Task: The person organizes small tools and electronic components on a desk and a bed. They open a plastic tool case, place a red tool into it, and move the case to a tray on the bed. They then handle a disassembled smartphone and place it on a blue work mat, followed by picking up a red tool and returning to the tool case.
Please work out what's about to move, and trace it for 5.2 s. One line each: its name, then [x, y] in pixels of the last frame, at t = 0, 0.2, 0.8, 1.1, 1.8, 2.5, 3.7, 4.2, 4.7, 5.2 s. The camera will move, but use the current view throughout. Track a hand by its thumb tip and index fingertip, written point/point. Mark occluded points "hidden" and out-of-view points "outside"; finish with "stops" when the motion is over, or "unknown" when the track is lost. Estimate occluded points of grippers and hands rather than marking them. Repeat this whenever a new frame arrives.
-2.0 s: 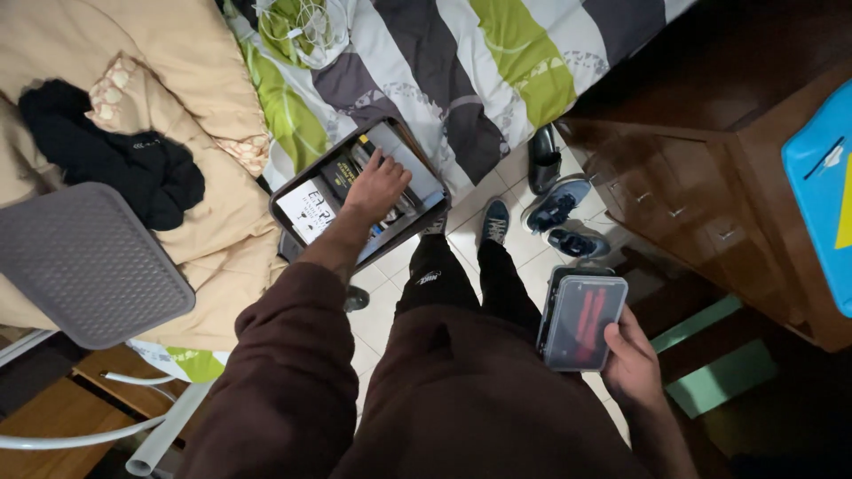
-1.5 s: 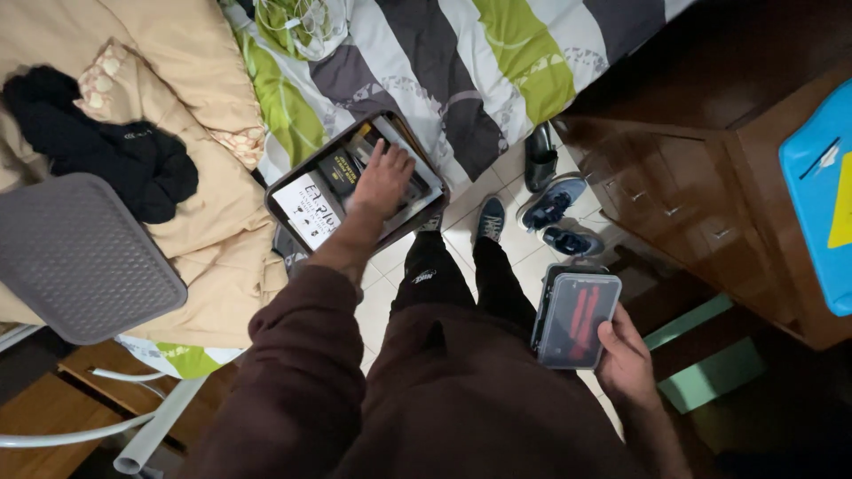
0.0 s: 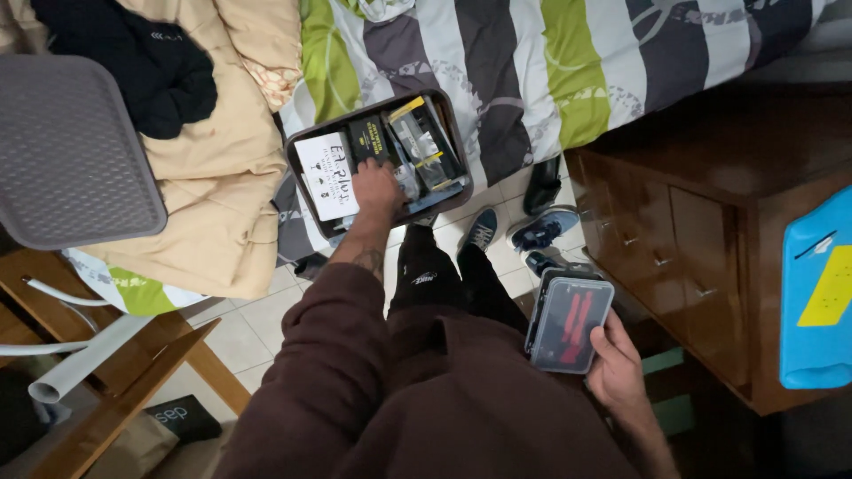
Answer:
clear plastic case with red tools: [570, 323] [570, 320] [569, 321] [567, 323] [564, 316] [562, 312] [548, 300] [536, 288] [534, 293] [538, 280]
small black box with yellow lettering: [369, 140] [369, 140] [369, 140] [369, 140] [369, 140] [369, 140] [390, 162] [328, 181] [317, 184] [317, 184]
white packet with blue logo: [406, 181] [406, 181] [406, 181] [403, 176] [374, 161] [432, 149] stops
left hand: [402, 193]/[389, 172] [401, 192]/[392, 169] [409, 182]/[401, 140] [393, 191]/[407, 147] [389, 172]/[366, 150] [419, 140]/[417, 149] [386, 180]/[381, 138] [342, 214]/[308, 149] [389, 166]/[380, 164] [376, 167]/[376, 171]
right hand: [596, 329]/[592, 298] [598, 327]/[593, 296] [596, 327]/[593, 295] [595, 327]/[593, 297] [592, 320]/[588, 289] [589, 314]/[586, 284] [576, 301]/[572, 274] [563, 290]/[559, 261] [561, 295]/[561, 268] [565, 276]/[558, 251]

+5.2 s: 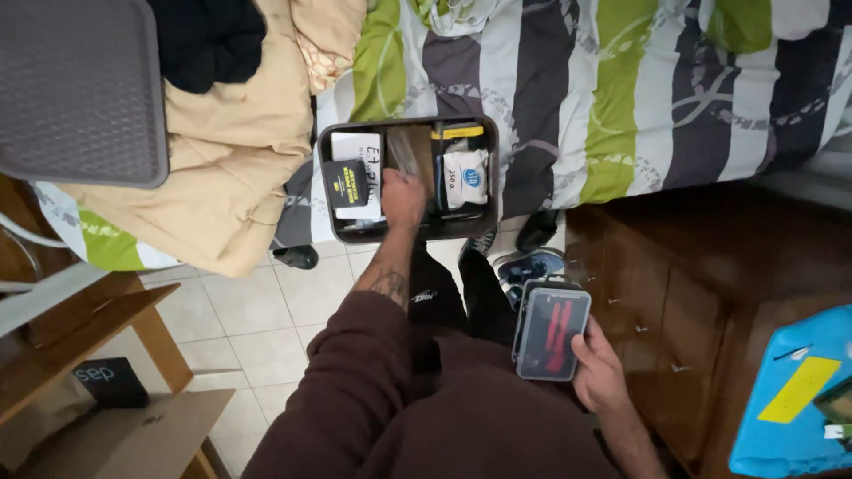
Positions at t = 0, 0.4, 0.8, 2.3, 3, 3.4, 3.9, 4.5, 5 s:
clear plastic case with red tools: [551, 333] [539, 305] [425, 183] [400, 167] [397, 164] [410, 166] stops
clear plastic sleeve with metal tool: [402, 154] [391, 208] [370, 292] [343, 305] [347, 302] [395, 253] [444, 258] [404, 170] [394, 160]
left hand: [405, 178]/[403, 181] [407, 228]/[389, 212] [379, 298]/[372, 285] [357, 316]/[352, 303] [359, 312]/[355, 301] [409, 268]/[400, 256] [447, 246]/[443, 253] [363, 288]/[370, 286] [345, 288]/[347, 276]
right hand: [577, 334]/[570, 306] [557, 310]/[562, 275] [442, 184]/[458, 159] [419, 168]/[434, 151] [416, 203]/[403, 191] [447, 276]/[441, 267] [461, 264]/[459, 261] [422, 189]/[425, 180] [438, 199]/[423, 195]

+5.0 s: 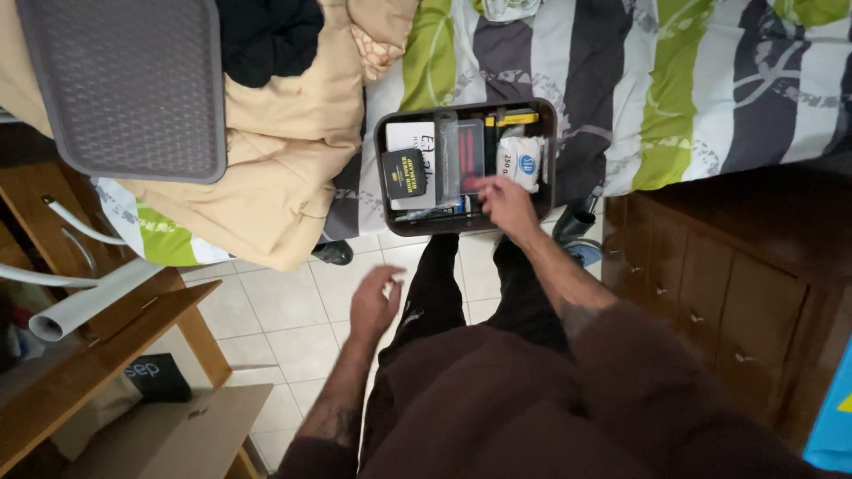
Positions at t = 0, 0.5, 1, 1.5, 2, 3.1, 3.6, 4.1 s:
small black box with yellow lettering: [403, 173] [410, 172] [482, 184] [477, 183] [575, 309] outside outside outside
left hand: [402, 281]/[404, 269] [402, 198]/[403, 147] [472, 212]/[483, 155] [472, 204]/[480, 151] [563, 367]/[624, 279] outside outside outside
right hand: [491, 190]/[475, 186] [578, 325]/[572, 324] [579, 349]/[573, 344] [587, 376]/[578, 370] [636, 332]/[597, 243] outside/[750, 477] outside/[724, 442] outside/[677, 415]

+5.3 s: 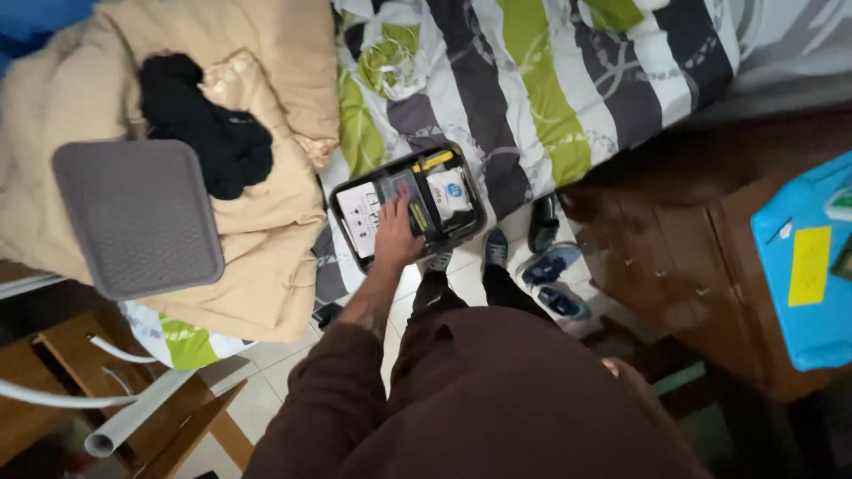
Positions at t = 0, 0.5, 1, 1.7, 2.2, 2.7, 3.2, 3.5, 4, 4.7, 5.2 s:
small black box with yellow lettering: [417, 217] [434, 217] [456, 219] [459, 219] [459, 212] [457, 217] [460, 214] [460, 214] [460, 214] [460, 214] hidden
left hand: [424, 239]/[406, 194] [442, 237]/[419, 193] [465, 227]/[440, 214] [464, 234]/[447, 214] [459, 216]/[451, 199] [454, 226]/[449, 207] [448, 255]/[446, 237] [445, 316]/[445, 306] [468, 326]/[471, 316] [516, 251]/[505, 248] [523, 233]/[508, 239]
right hand: [608, 363]/[603, 359] [591, 431]/[589, 405] [585, 401]/[576, 392] [570, 418]/[567, 409] [567, 422]/[567, 405] [564, 410]/[562, 400] [572, 415]/[569, 404] [576, 426]/[570, 418] [597, 420]/[590, 411] [847, 302]/[845, 309] outside

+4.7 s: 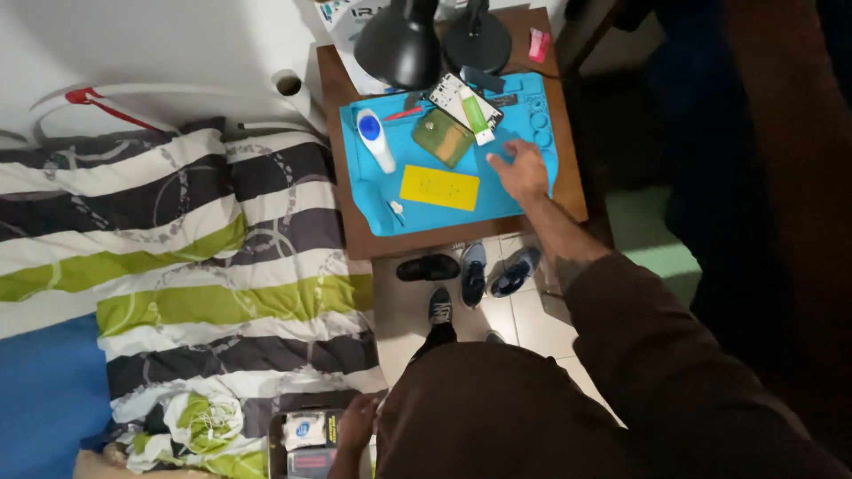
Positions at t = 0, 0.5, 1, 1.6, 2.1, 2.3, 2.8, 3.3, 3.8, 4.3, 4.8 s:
green and white tube: [475, 116] [475, 129] [496, 175] stops
disassembled smartphone: [461, 102] [461, 102] [461, 102] [471, 108] [498, 157] [523, 191] [608, 258] [593, 275] [590, 282] [598, 301] [608, 309]
left hand: [376, 400]/[376, 400] [356, 396]/[362, 404] [364, 370]/[362, 369] [364, 389]/[364, 404] [461, 240]/[460, 199] [545, 232]/[527, 147] [631, 311]/[635, 205] [634, 315]/[650, 250] [626, 323]/[578, 240] [623, 342]/[599, 229] [629, 358]/[607, 237]
right hand: [490, 155]/[506, 146] [483, 143]/[492, 154] [502, 141]/[519, 130] [495, 117]/[503, 114] [549, 190]/[546, 187] [565, 245]/[566, 247] [692, 282]/[668, 227] [622, 298]/[614, 268] [642, 317]/[645, 301] [630, 358]/[642, 320] [682, 314]/[672, 259]

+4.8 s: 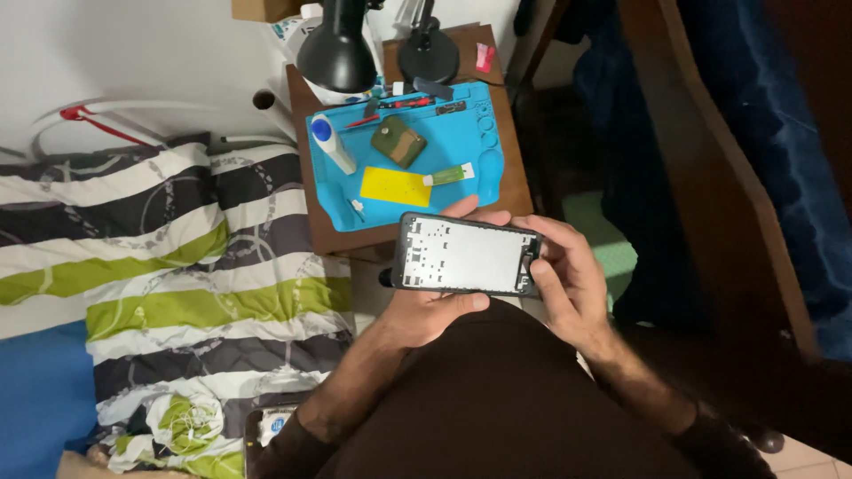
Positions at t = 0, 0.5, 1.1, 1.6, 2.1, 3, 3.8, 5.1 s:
green and white tube: [449, 174] [449, 174] [449, 174] [449, 174] [449, 174] [449, 174] [449, 174] [418, 165]
disassembled smartphone: [469, 255] [454, 268] [483, 244] [496, 251] [483, 245] [498, 260] [498, 263] [468, 175]
small dark circuit board: [451, 108] [451, 108] [451, 108] [451, 108] [451, 108] [465, 108] [423, 142] [452, 117]
green camouflage pouch: [398, 140] [398, 140] [398, 140] [389, 142] [382, 159] stops
left hand: [490, 298]/[472, 199] [442, 278]/[444, 255] [425, 213]/[421, 197] [429, 171]/[421, 146] [427, 185]/[413, 160] [447, 111]/[473, 105] [420, 145]/[414, 145] [422, 176]/[413, 161]
right hand: [539, 263]/[533, 219] [476, 282]/[476, 276] [501, 257]/[504, 252] [513, 269]/[516, 264] [500, 260]/[500, 256] [511, 278]/[514, 282] [511, 282]/[514, 283] [482, 194]/[487, 190]

